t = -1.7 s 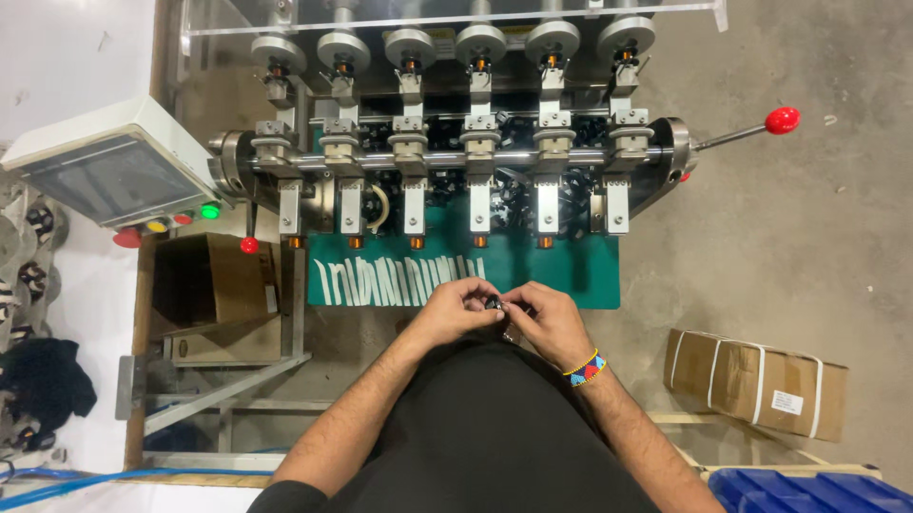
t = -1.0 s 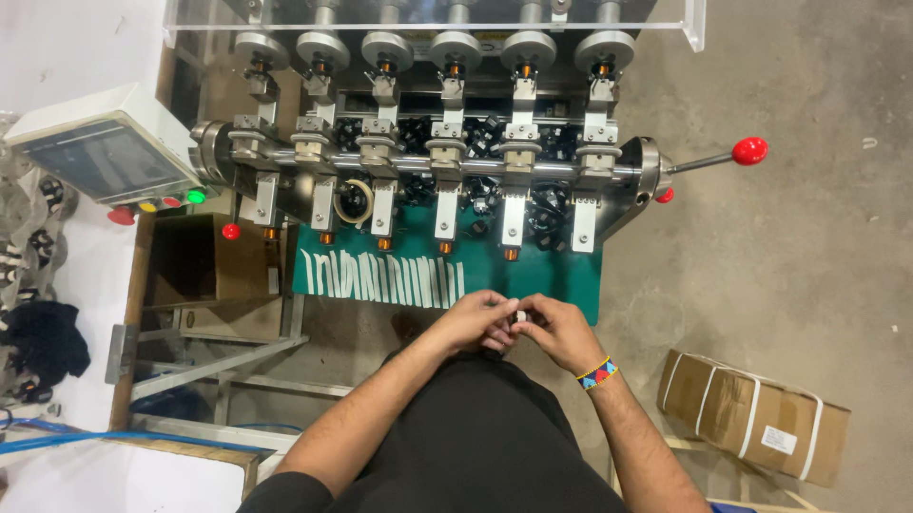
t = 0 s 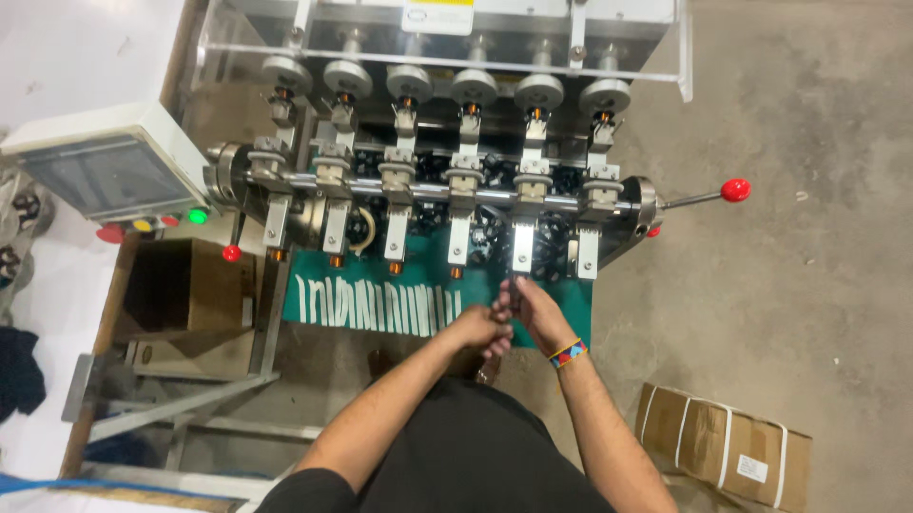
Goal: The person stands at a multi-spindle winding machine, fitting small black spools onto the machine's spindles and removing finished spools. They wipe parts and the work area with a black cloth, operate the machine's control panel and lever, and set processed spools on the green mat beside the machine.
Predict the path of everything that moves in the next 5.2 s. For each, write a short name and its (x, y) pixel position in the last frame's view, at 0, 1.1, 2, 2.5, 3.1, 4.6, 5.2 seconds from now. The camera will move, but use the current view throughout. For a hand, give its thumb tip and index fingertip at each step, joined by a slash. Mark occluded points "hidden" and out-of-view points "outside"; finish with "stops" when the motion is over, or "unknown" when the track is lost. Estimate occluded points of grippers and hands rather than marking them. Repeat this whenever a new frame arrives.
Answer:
black spool with copper winding: (514, 289) (400, 311) (410, 321) (412, 313) (383, 319) (516, 325) (519, 315)
white tape strip: (457, 308) (457, 308) (455, 320) (434, 343) (399, 324) hidden hidden
left hand: (514, 322)/(512, 329) (404, 328)/(415, 304) (413, 332)/(410, 311) (412, 325)/(419, 299) (378, 317)/(401, 316) (463, 269)/(450, 263) (437, 277)/(441, 284)
right hand: (523, 281)/(506, 287) (411, 336)/(416, 343) (443, 309)/(446, 305) (429, 330)/(437, 310) (402, 319)/(405, 309) (507, 326)/(517, 315) (482, 307)/(480, 295)

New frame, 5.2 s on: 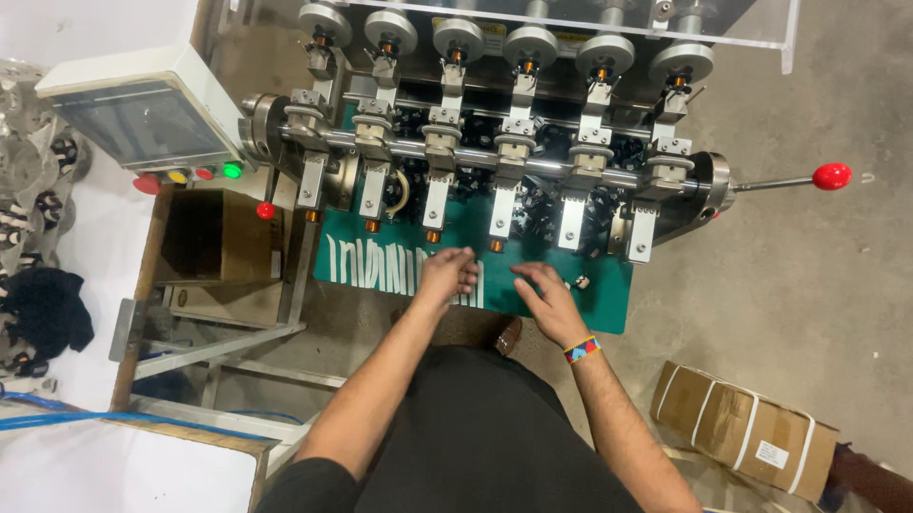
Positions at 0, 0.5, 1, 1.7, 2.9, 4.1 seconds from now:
black spool with copper winding: (496, 245) (457, 301) (422, 279) (442, 268) (429, 293) (439, 286)
white tape strip: (481, 284) (481, 284) (481, 284) (481, 284) (451, 323) hidden
left hand: (474, 246)/(478, 254) (442, 312)/(455, 284) (420, 288)/(435, 269) (439, 280)/(441, 263) (426, 307)/(442, 278) (435, 301)/(442, 276)
right hand: (520, 281)/(517, 268) (477, 281)/(469, 315) (444, 305)/(439, 314) (460, 315)/(457, 315) (446, 295)/(453, 279) (465, 293)/(472, 286)

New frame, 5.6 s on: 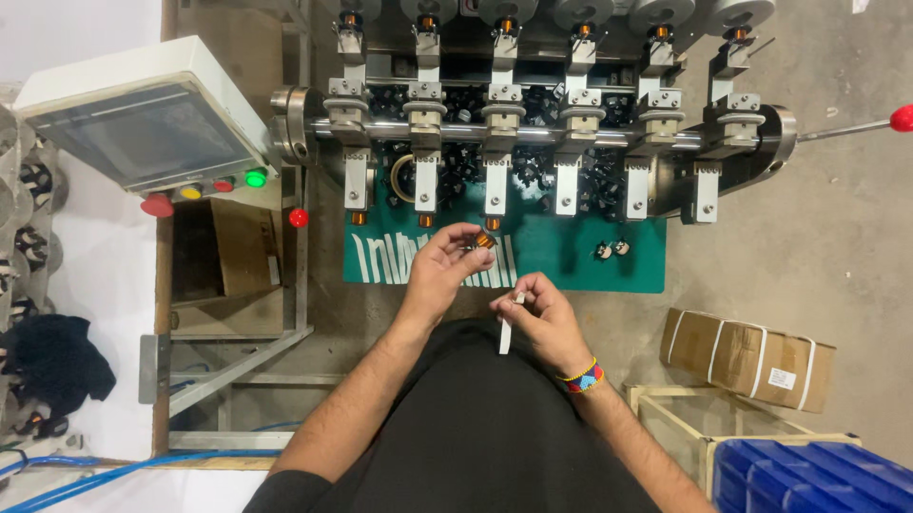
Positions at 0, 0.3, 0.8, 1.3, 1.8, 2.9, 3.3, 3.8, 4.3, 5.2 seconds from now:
black spool with copper winding: (485, 241) (470, 240) (487, 280) (511, 271) (497, 259) (510, 277) (551, 265) (567, 294) (516, 247) (500, 271)
white tape strip: (506, 328) (516, 295) (541, 294) (543, 285) (545, 274) (545, 274) (545, 274) (545, 274) (545, 274) (536, 277)
left hand: (482, 253)/(479, 230) (472, 257)/(468, 229) (484, 293)/(483, 265) (503, 289)/(497, 258) (490, 271)/(496, 249) (503, 289)/(513, 264) (539, 278)/(539, 252) (550, 304)/(557, 275) (507, 267)/(505, 233) (496, 286)/(486, 263)
right hand: (505, 302)/(513, 295) (519, 288)/(529, 284) (535, 274)/(531, 268) (531, 260)/(505, 230) (518, 286)/(514, 301) (519, 289)/(514, 309) (549, 284)/(547, 298) (561, 268)/(561, 277) (500, 311)/(509, 324) (537, 263)/(538, 255)

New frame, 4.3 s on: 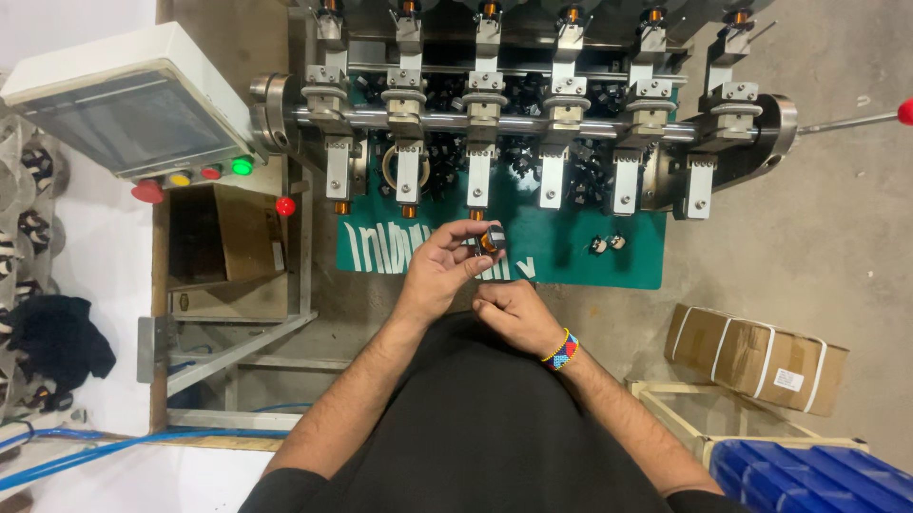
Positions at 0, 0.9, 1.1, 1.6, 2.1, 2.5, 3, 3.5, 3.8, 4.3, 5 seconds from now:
black spool with copper winding: (491, 241) (475, 263) (476, 262) (502, 265) (475, 259) (480, 279) (504, 279) (537, 287) (581, 251) (574, 247) (574, 247)
black spool with copper winding: (476, 214) (476, 214) (476, 214) (476, 214) (476, 214) (476, 214) (476, 214) (476, 214) (476, 214) (476, 214) (475, 276)
black spool with copper winding: (408, 211) (408, 211) (408, 211) (408, 211) (408, 211) (408, 211) (408, 211) (408, 211) (408, 211) (411, 215) (385, 199)
white tape strip: (526, 268) (526, 270) (530, 275) (519, 300) (484, 272) (475, 282) hidden hidden hidden hidden hidden
left hand: (486, 260)/(485, 225) (479, 278)/(470, 255) (482, 278)/(471, 251) (496, 283)/(511, 243) (469, 271)/(473, 246) (466, 282)/(482, 277) (508, 297)/(511, 241) (530, 272)/(514, 269) (493, 174)/(475, 161) (458, 206)/(459, 212) (454, 284)/(460, 254)
right hand: (480, 304)/(489, 317) (528, 256)/(530, 247) (525, 264)/(527, 261) (509, 267)/(509, 245) (496, 295)/(493, 296) (492, 276)/(494, 264) (521, 272)/(521, 269) (549, 293)/(546, 278) (577, 251)/(580, 243) (496, 236)/(491, 218) (488, 259)/(483, 290)

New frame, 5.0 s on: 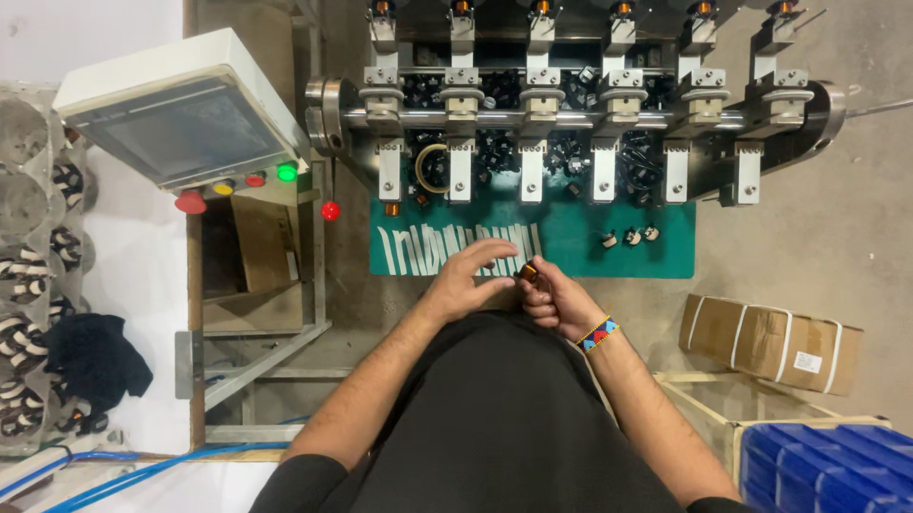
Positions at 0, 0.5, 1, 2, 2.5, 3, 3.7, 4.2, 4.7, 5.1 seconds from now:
black spool with copper winding: (529, 271) (552, 239) (586, 246) (500, 262) (544, 265) (550, 271) (568, 272) (577, 266) (594, 234) (594, 234)
white tape strip: (536, 239) hidden hidden (531, 249) (540, 301) (541, 272) hidden hidden hidden hidden
left hand: (509, 280)/(514, 250) (544, 251)/(545, 225) (575, 257)/(571, 233) (501, 275)/(493, 253) (536, 283)/(551, 255) (535, 268)/(543, 261) (574, 284)/(569, 243) (521, 240)/(511, 250) (367, 190)/(365, 186) (415, 237)/(421, 238)
right hand: (537, 254)/(533, 286) (570, 277)/(559, 294) (578, 282)/(574, 289) (528, 258)/(530, 252) (548, 274)/(553, 253) (568, 280)/(568, 275) (580, 263)/(578, 258) (577, 268)/(575, 252) (526, 260)/(524, 240) (398, 201)/(388, 207)

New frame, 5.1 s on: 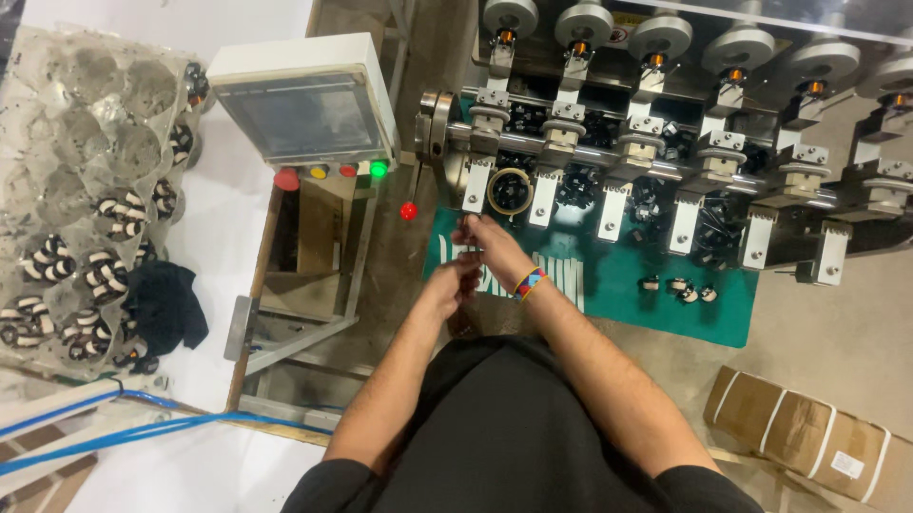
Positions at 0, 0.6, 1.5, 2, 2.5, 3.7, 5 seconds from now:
black spool with copper winding: (466, 227) (535, 291) (584, 276) (559, 297) (608, 300) (581, 311) (688, 332)
white tape strip: (581, 285) (581, 285) (581, 285) (584, 291) (590, 332) (574, 315) hidden
left hand: (478, 253)/(483, 255) (525, 302)/(539, 275) (575, 284)/(568, 263) (551, 308)/(545, 284) (591, 317)/(610, 281) (565, 324)/(583, 265) (659, 336)/(649, 316)
right hand: (473, 216)/(461, 220) (549, 278)/(536, 312) (584, 315)/(578, 312) (586, 266)/(588, 261) (599, 302)/(603, 287) (583, 315)/(590, 282) (688, 336)/(683, 321)

